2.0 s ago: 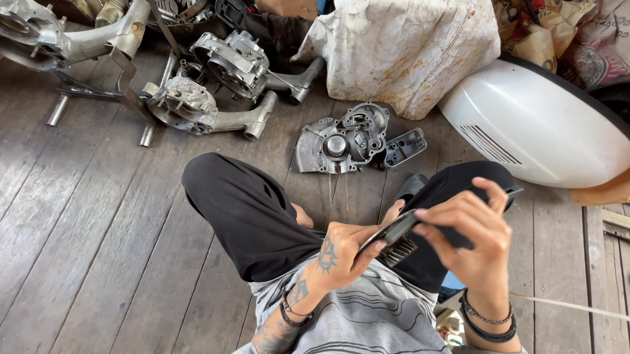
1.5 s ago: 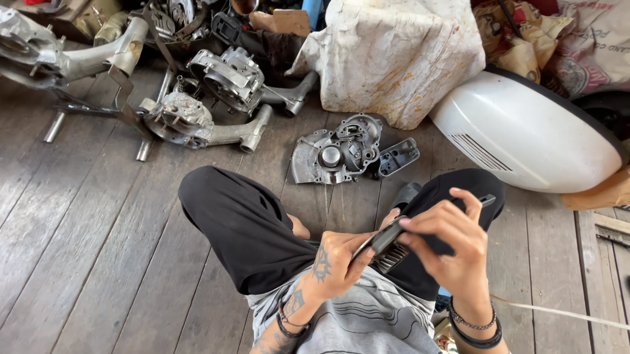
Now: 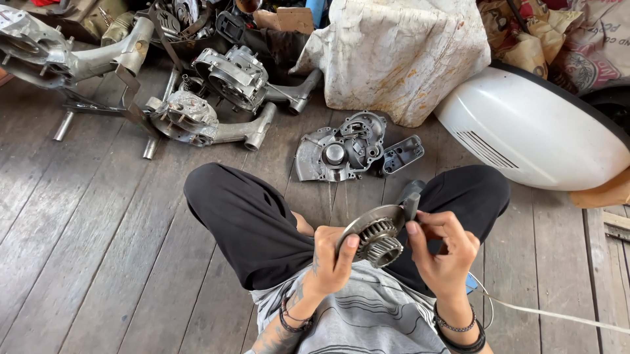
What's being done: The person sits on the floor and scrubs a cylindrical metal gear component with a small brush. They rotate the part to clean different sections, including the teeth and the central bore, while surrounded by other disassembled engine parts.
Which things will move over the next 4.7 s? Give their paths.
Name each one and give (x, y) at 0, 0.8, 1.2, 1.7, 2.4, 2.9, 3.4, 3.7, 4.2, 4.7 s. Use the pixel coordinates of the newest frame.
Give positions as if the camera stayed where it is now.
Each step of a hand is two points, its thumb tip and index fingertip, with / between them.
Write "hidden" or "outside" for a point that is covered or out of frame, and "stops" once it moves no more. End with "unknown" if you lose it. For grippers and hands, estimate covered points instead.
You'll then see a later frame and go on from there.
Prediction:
metal gear with round disc: (374, 236) (349, 216) (350, 210) (348, 208) (345, 201) (345, 204) (341, 201) (342, 202) (368, 220) (399, 242)
small dark brush: (415, 211) (416, 223) (386, 234) (398, 233) (389, 244) (387, 246) (381, 249) (406, 214) (421, 221) (465, 247)
left hand: (355, 236)/(338, 257) (314, 211)/(297, 192) (363, 231)/(349, 208) (364, 228)/(330, 198) (363, 220)/(348, 204) (362, 224)/(314, 197) (357, 220)/(321, 194) (362, 223)/(319, 191) (371, 232)/(352, 207) (382, 238)/(383, 225)
right hand: (413, 221)/(419, 224) (418, 227)/(417, 219) (384, 240)/(394, 218) (396, 232)/(404, 209) (380, 239)/(382, 230) (374, 239)/(380, 227) (371, 244)/(369, 232) (407, 216)/(410, 198) (397, 226)/(393, 211) (439, 232)/(425, 237)

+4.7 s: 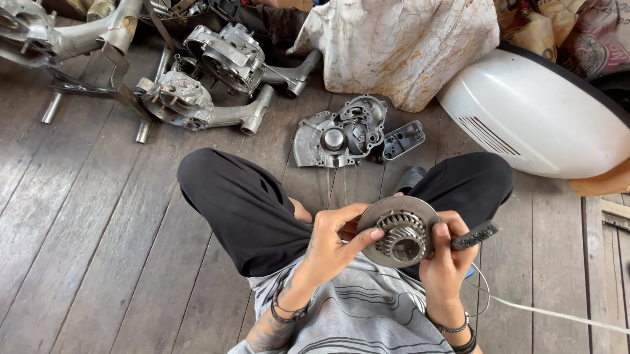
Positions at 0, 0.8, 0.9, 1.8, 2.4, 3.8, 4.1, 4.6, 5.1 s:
metal gear with round disc: (400, 233) (442, 228) (440, 229) (440, 235) (421, 219) (401, 251) (396, 255) (398, 239) (382, 245)
small dark brush: (468, 239) (511, 253) (510, 257) (509, 261) (483, 247) (474, 249) (470, 248) (470, 239) (444, 252)
left hand: (382, 230)/(383, 216) (389, 296)/(414, 229) (388, 291)/(412, 221) (360, 310)/(399, 238) (378, 290)/(393, 227) (362, 295)/(388, 218) (361, 295)/(397, 222) (372, 239)/(379, 220) (359, 226)/(342, 243)
right hand: (441, 224)/(426, 228) (491, 233)/(472, 239) (488, 235)/(471, 242) (490, 242)/(472, 244) (460, 231)/(449, 236) (441, 239)/(432, 252) (436, 239)/(427, 253) (439, 236)/(427, 228) (413, 240)/(405, 241)

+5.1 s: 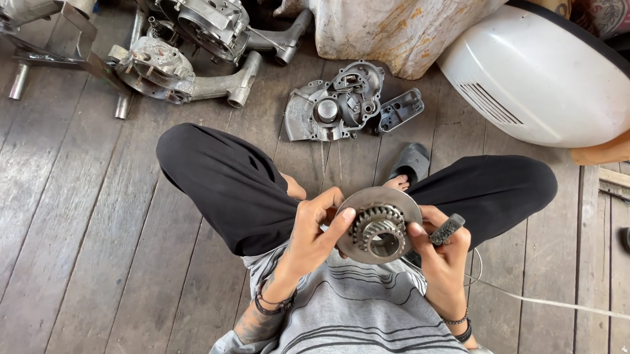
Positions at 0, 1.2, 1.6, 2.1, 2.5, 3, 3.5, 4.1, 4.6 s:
metal gear with round disc: (378, 226) (381, 242) (382, 247) (401, 234) (384, 227) (385, 226) (389, 227) (391, 228) (387, 224)
small dark brush: (444, 232) (439, 218) (443, 217) (475, 218) (466, 207) (433, 206) (439, 204) stops
left hand: (353, 207)/(335, 224) (373, 204)/(353, 228) (368, 204)/(340, 227) (367, 216)/(363, 230) (379, 233)/(375, 226) (397, 244)/(391, 214) (398, 249)/(386, 212) (400, 253)/(383, 216) (396, 241)/(382, 212)
right hand: (411, 220)/(402, 220) (406, 217)/(390, 213) (411, 217)/(393, 213) (441, 216)/(423, 206) (492, 230)/(453, 195) (396, 220)/(417, 208) (395, 225)/(417, 214) (395, 228)/(417, 214) (395, 223)/(418, 209)

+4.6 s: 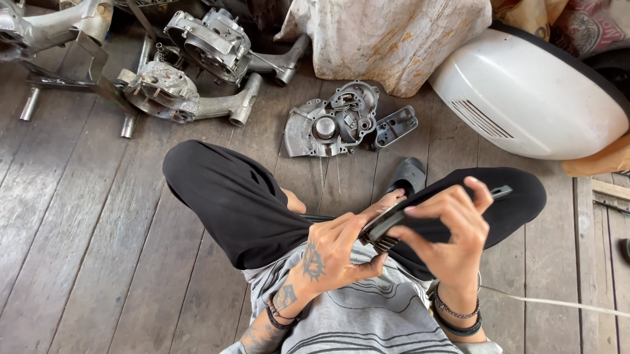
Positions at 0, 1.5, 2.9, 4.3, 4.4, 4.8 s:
small dark brush: (431, 211) (418, 213) (430, 205) (426, 211) (438, 206) (436, 207)
left hand: (389, 246)/(376, 219) (382, 246)/(376, 211) (379, 248)/(371, 214) (387, 263)/(375, 226) stops
right hand: (388, 230)/(409, 217) (378, 235)/(400, 219) (396, 217)/(417, 207) (398, 226)/(417, 213) (410, 218)/(428, 209) (406, 216)/(426, 210)

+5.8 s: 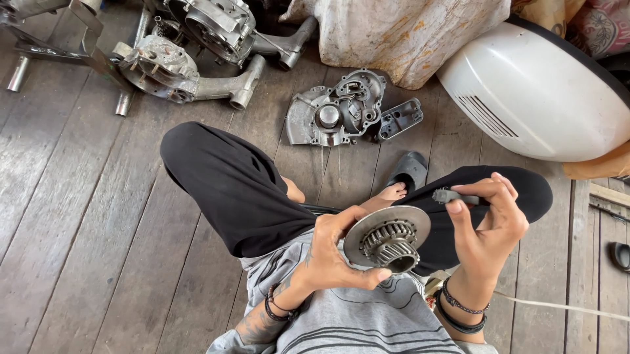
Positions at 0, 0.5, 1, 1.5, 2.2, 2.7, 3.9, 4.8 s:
metal gear with round disc: (388, 238) (390, 241) (389, 239) (386, 236) (387, 233) (388, 231) (365, 193) (383, 45)
small dark brush: (463, 198) (450, 205) (448, 200) (439, 208) (454, 201) (453, 201) (436, 181) (399, 165)
left hand: (394, 271)/(388, 219) (404, 273)/(382, 231) (403, 262)/(393, 220) (405, 261)/(395, 209) (401, 252)/(395, 199) (400, 250)/(395, 213) (360, 203)/(354, 177) (393, 79)/(384, 2)
right hand: (452, 196)/(459, 196) (418, 212)/(434, 207) (408, 221)/(425, 207) (391, 231)/(410, 222) (400, 215)/(419, 209) (403, 211)/(424, 208) (441, 182)/(441, 178) (398, 165)/(406, 159)

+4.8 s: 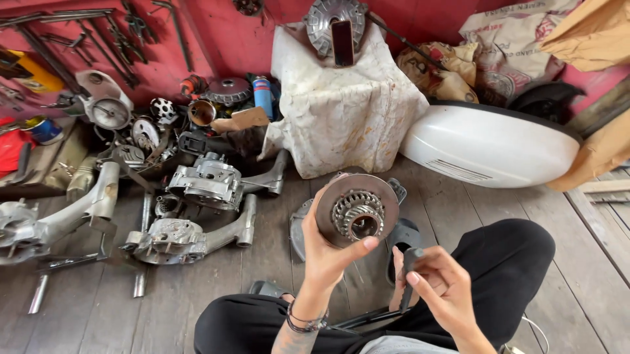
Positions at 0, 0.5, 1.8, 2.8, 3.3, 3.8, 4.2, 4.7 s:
metal gear with round disc: (357, 212) (329, 226) (324, 242) (317, 246) (328, 252) (329, 251) (331, 248) (334, 254)
small dark brush: (409, 273) (382, 280) (373, 289) (370, 273) (372, 275) (377, 288) (373, 287) (376, 271)
left hand: (376, 238)/(344, 180) (349, 252)/(315, 200) (345, 269)/(309, 223) (344, 273)/(301, 230) (349, 281)/(311, 236) (352, 278)/(311, 236) (355, 272)/(312, 243) (355, 279)/(309, 246)
right hand: (409, 274)/(413, 266) (379, 278)/(385, 276) (370, 286)/(378, 289) (370, 272)/(375, 276) (379, 274)/(382, 277) (377, 278)/(380, 285) (372, 276)/(377, 281) (377, 266)/(383, 269)

